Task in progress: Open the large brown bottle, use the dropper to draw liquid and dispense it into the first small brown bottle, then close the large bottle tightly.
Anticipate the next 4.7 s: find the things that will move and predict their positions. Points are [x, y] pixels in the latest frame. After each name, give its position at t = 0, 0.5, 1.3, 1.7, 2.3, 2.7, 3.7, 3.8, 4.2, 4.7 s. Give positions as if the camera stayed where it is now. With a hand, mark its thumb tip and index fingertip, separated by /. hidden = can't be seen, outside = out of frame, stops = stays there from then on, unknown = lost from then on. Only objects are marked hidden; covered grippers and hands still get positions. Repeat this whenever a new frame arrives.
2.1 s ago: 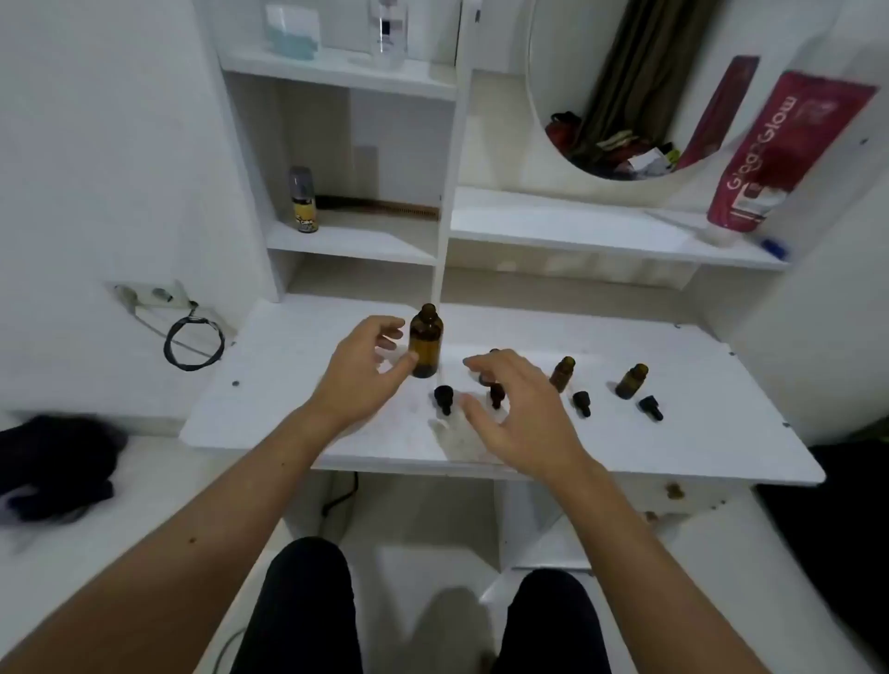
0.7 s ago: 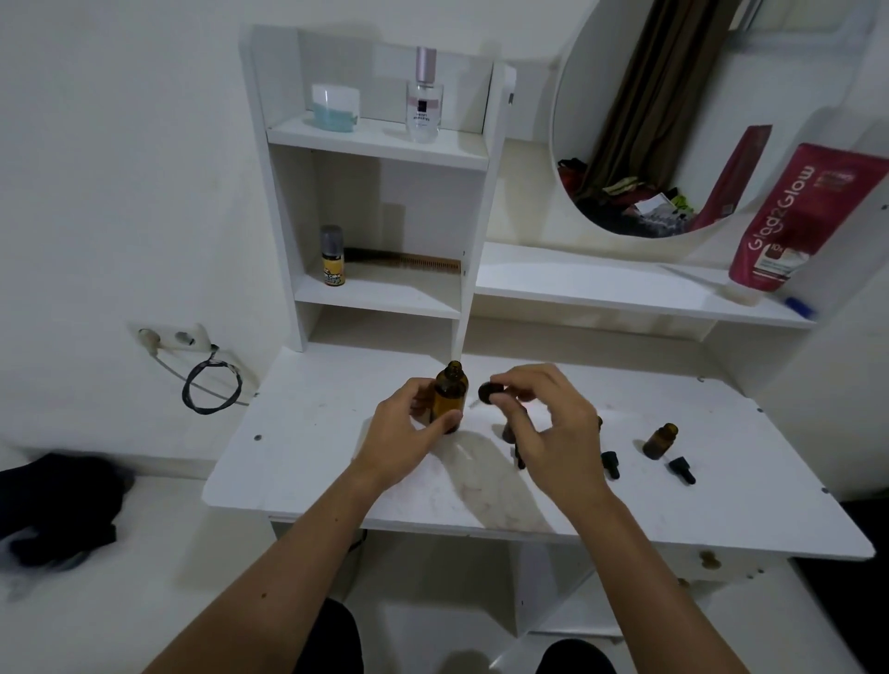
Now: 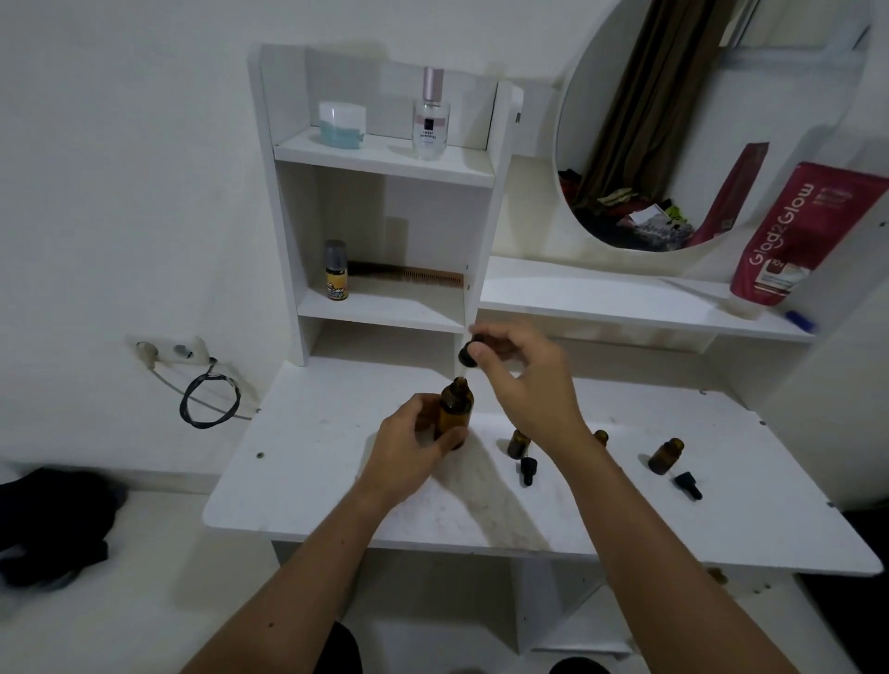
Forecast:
large glass dropper with black cap: [469, 354] [460, 380] [542, 333] [569, 374] [568, 385] [565, 393] [541, 403] [541, 402] [543, 402] [543, 349]
left hand: [463, 428]/[447, 402] [463, 428]/[447, 402] [486, 456]/[453, 430] [528, 451]/[507, 413] [529, 443]/[516, 415] [530, 442]/[525, 423] [527, 441]/[523, 424] [528, 442]/[522, 423] [527, 441]/[522, 425] [472, 446]/[466, 432]
right hand: [479, 348]/[475, 334] [466, 370]/[463, 370] [560, 317]/[555, 305] [580, 363]/[578, 353] [579, 377]/[576, 367] [574, 384]/[572, 374] [549, 394]/[546, 395] [549, 394]/[545, 390] [550, 392]/[545, 392] [559, 339]/[554, 326]

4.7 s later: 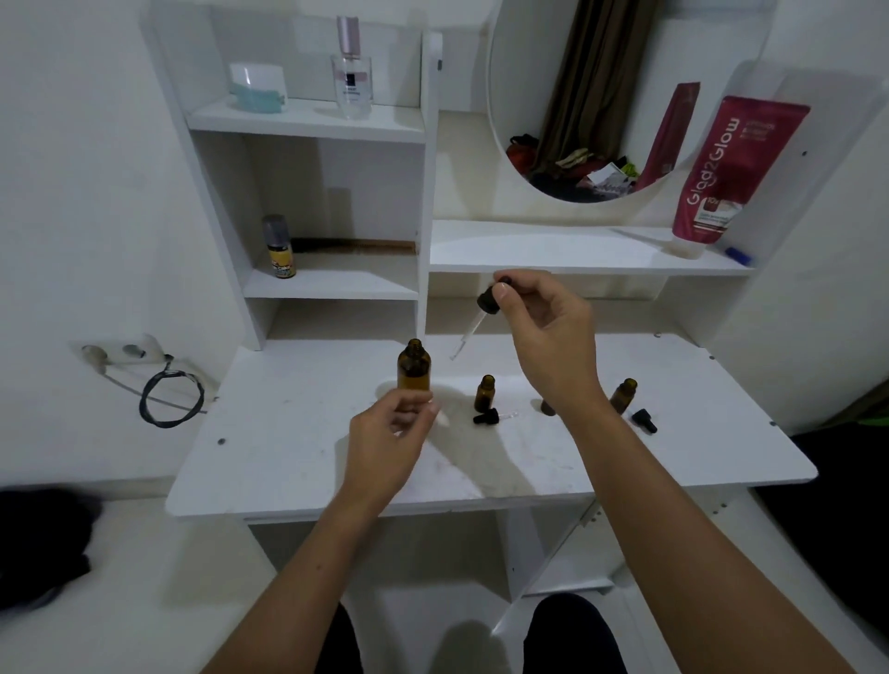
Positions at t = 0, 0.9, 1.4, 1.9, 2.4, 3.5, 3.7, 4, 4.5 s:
large glass dropper with black cap: [489, 302] [418, 334] [430, 296] [522, 322] [516, 340] [498, 356] [505, 345] [511, 316] [454, 284]
left hand: [434, 407]/[428, 395] [426, 392]/[406, 366] [422, 393]/[387, 362] [472, 418]/[451, 394] [491, 394]/[482, 371] [488, 395]/[486, 381] [487, 394]/[476, 372] [459, 415]/[448, 394] [424, 393]/[393, 359]
right hand: [504, 291]/[499, 279] [423, 322]/[422, 323] [439, 286]/[434, 275] [534, 313]/[532, 301] [526, 332]/[523, 323] [506, 346]/[500, 340] [515, 335]/[510, 328] [522, 307]/[517, 294] [469, 277]/[464, 263]

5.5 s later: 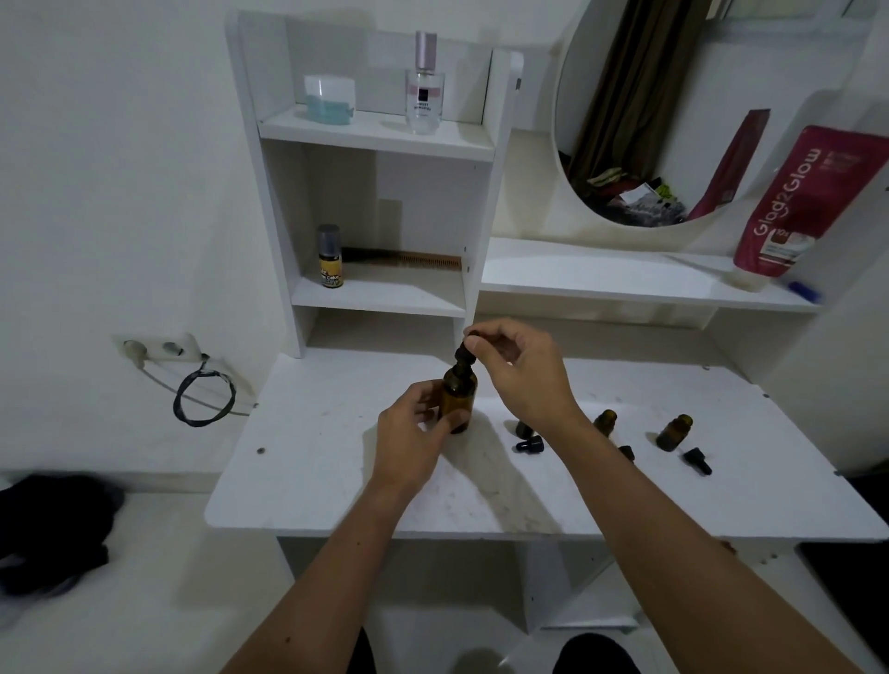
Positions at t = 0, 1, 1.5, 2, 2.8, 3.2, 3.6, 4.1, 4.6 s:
large glass dropper with black cap: [465, 353] [584, 355] [560, 376] [550, 383] [578, 353] [527, 320] [511, 299] [507, 310] [515, 314]
left hand: [464, 411]/[445, 383] [526, 439]/[508, 412] [531, 421]/[526, 402] [529, 420]/[526, 405] [512, 420]/[507, 404] [463, 412]/[443, 394] [465, 409]/[445, 380] stops
right hand: [473, 343]/[469, 337] [598, 349]/[596, 336] [570, 369]/[566, 358] [559, 375]/[553, 367] [589, 344]/[586, 332] [542, 312]/[537, 300] [526, 292]/[521, 280] [521, 304]/[517, 290] [531, 309]/[529, 293]

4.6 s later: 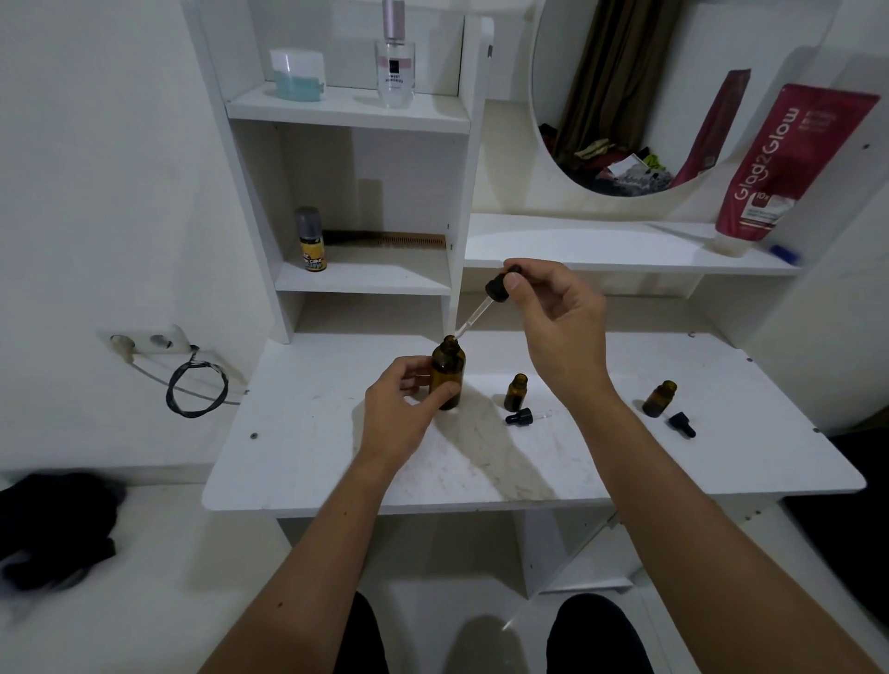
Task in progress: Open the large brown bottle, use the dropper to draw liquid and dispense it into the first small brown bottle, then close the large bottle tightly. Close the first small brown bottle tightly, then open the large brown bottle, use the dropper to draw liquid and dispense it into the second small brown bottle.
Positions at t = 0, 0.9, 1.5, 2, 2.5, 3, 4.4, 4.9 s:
large glass dropper with black cap: [497, 288] [452, 334] stops
small black dropper cap: [520, 417] [520, 417] [520, 417] [522, 421] [564, 382] [539, 346] [521, 377] [520, 376]
left hand: [454, 385]/[433, 360] [453, 386]/[434, 362] [455, 394]/[420, 368] [480, 415]/[461, 399] [526, 409]/[502, 378] [522, 399]/[515, 380] [514, 400]/[511, 382] [514, 400]/[511, 383]
right hand: [513, 282]/[510, 267] [460, 327]/[456, 314] [536, 389]/[531, 377] [526, 431]/[526, 417] [562, 396]/[566, 368] [537, 361]/[540, 344] [527, 379]/[526, 362] [528, 377]/[531, 357]

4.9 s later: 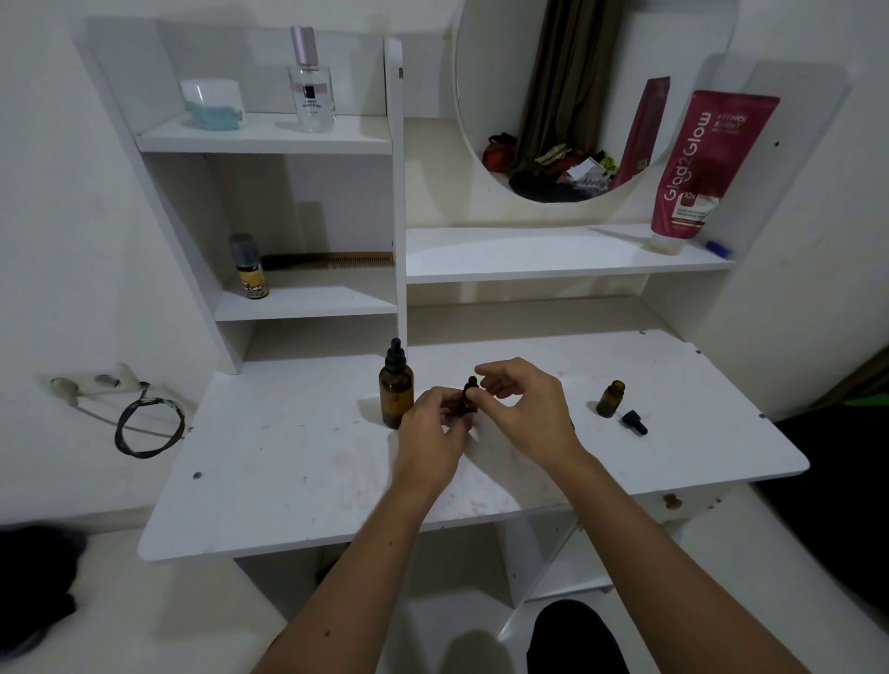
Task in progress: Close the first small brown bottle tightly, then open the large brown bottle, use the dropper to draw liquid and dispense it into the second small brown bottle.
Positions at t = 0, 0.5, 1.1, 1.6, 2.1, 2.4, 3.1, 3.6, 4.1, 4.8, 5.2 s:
large glass dropper with black cap: [396, 356] [396, 356] [396, 356] [396, 356] [396, 356] [396, 359] [404, 321] [532, 331] [600, 333] [563, 367] [560, 368]
left hand: [468, 413]/[465, 396] [470, 411]/[465, 395] [465, 412]/[462, 395] [466, 411]/[463, 395] [415, 419]/[384, 407] [412, 408]/[386, 384] [416, 409]/[387, 387] [482, 437]/[455, 421] [550, 415]/[526, 388] [545, 405]/[541, 394] [543, 405]/[541, 394]
right hand: [478, 389]/[480, 369] [486, 392]/[476, 368] [483, 393]/[475, 369] [473, 397]/[471, 384] [420, 362]/[423, 339] [399, 350]/[399, 339] [416, 310]/[409, 300] [544, 317]/[540, 303] [619, 323]/[612, 314] [573, 359]/[566, 358] [571, 362]/[564, 359]

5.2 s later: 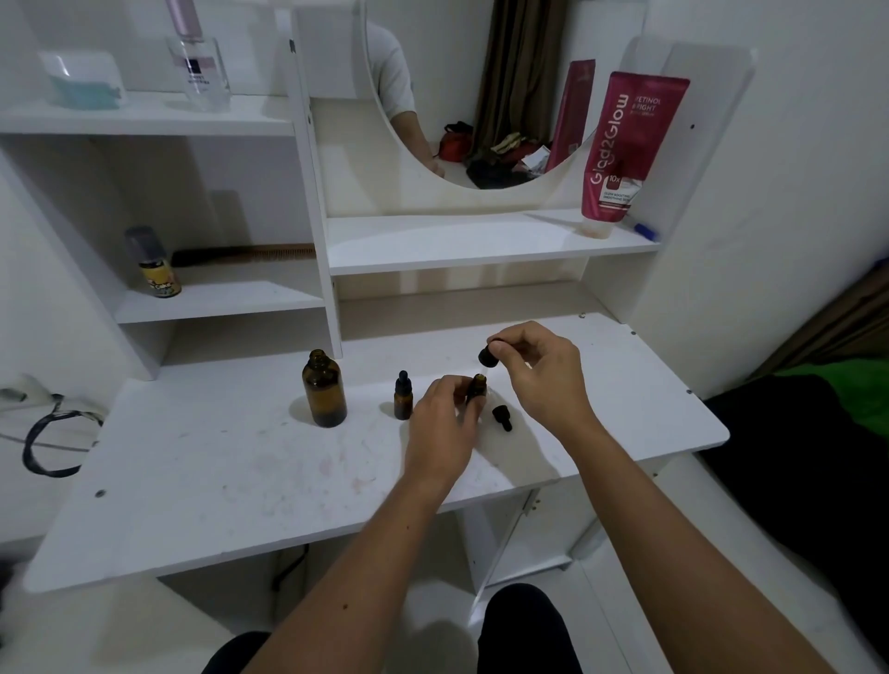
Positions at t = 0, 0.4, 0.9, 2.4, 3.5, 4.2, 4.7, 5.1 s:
large glass dropper with black cap: [489, 356] [502, 334] [423, 313] [320, 340] [533, 332] [492, 349] stops
left hand: [477, 393]/[475, 383] [481, 393]/[465, 378] [395, 430]/[381, 411] [335, 412]/[315, 386] [479, 421]/[456, 386] [478, 397]/[476, 387] stops
right hand: [500, 349]/[493, 347] [514, 324]/[508, 317] [435, 301]/[431, 288] [327, 329]/[323, 322] [550, 317]/[545, 306] [501, 341]/[499, 331] [497, 347]/[494, 343] [500, 344]/[494, 342]

